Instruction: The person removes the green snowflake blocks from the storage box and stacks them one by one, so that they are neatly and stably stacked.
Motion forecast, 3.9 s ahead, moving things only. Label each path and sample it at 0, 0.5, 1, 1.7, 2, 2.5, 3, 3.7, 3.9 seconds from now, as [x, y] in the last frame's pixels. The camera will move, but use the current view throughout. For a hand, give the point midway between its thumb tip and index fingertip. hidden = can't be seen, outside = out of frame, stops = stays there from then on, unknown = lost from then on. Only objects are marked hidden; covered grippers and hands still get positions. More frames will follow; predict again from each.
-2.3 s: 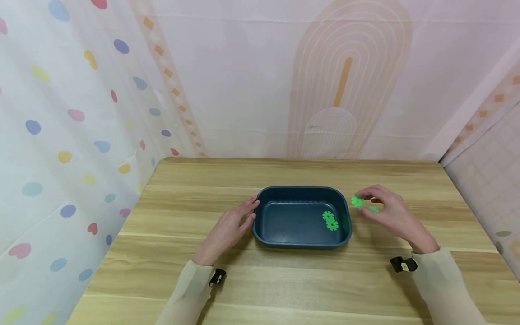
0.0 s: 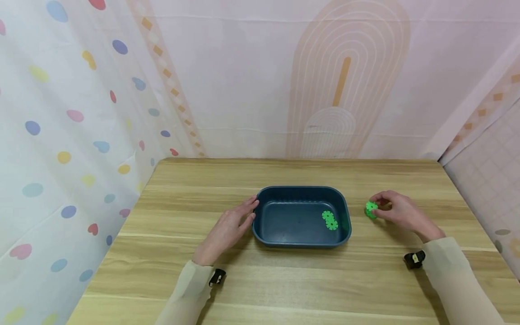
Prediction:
green snowflake block: [327, 216] [327, 216] [327, 216] [327, 216] [327, 216] [327, 216] [327, 216] [312, 217] [308, 217]
right hand: [357, 207] [358, 209] [356, 210] [357, 210] [359, 203] [341, 206] [306, 218] [293, 218] [288, 220]

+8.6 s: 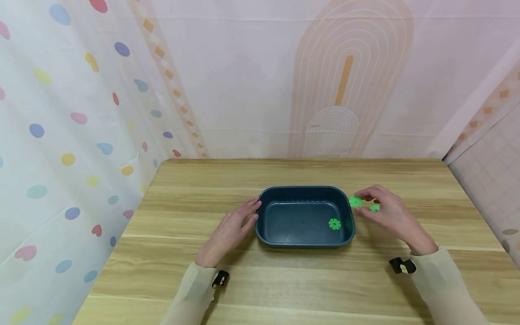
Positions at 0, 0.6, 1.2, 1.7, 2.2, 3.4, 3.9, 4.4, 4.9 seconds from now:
green snowflake block: [356, 201] [369, 201] [377, 202] [378, 204] [378, 206] [376, 210] stops
right hand: [342, 202] [355, 202] [362, 202] [363, 204] [363, 205] [362, 210] [363, 210] [361, 204] [342, 211]

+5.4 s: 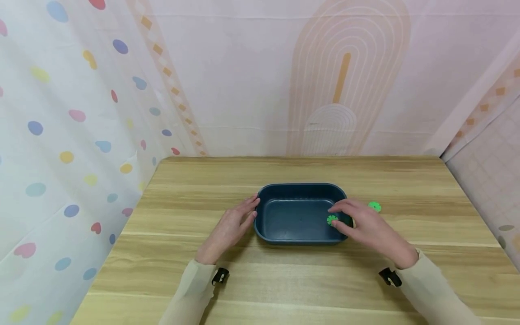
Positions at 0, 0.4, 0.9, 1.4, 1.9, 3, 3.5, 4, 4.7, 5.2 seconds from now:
green snowflake block: [332, 220] [332, 220] [320, 219] [307, 217] [307, 216] [307, 219] [306, 213] [309, 211] [316, 206] [324, 203]
right hand: [318, 217] [303, 219] [299, 218] [288, 218] [293, 214] [294, 219] [293, 215] [296, 213] [303, 209] [311, 205]

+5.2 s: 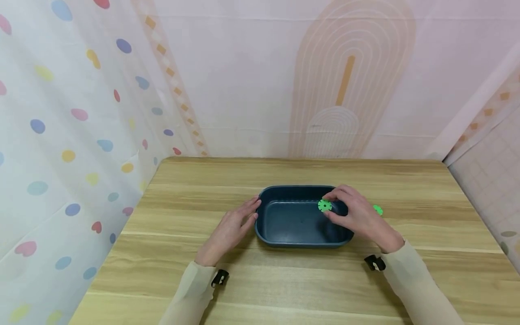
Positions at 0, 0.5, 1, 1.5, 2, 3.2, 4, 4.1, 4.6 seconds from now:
green snowflake block: [325, 206] [333, 203] [344, 200] [354, 201] [365, 202] [379, 205] [376, 208] stops
right hand: [312, 207] [320, 204] [331, 202] [341, 202] [351, 203] [364, 205] [362, 208] stops

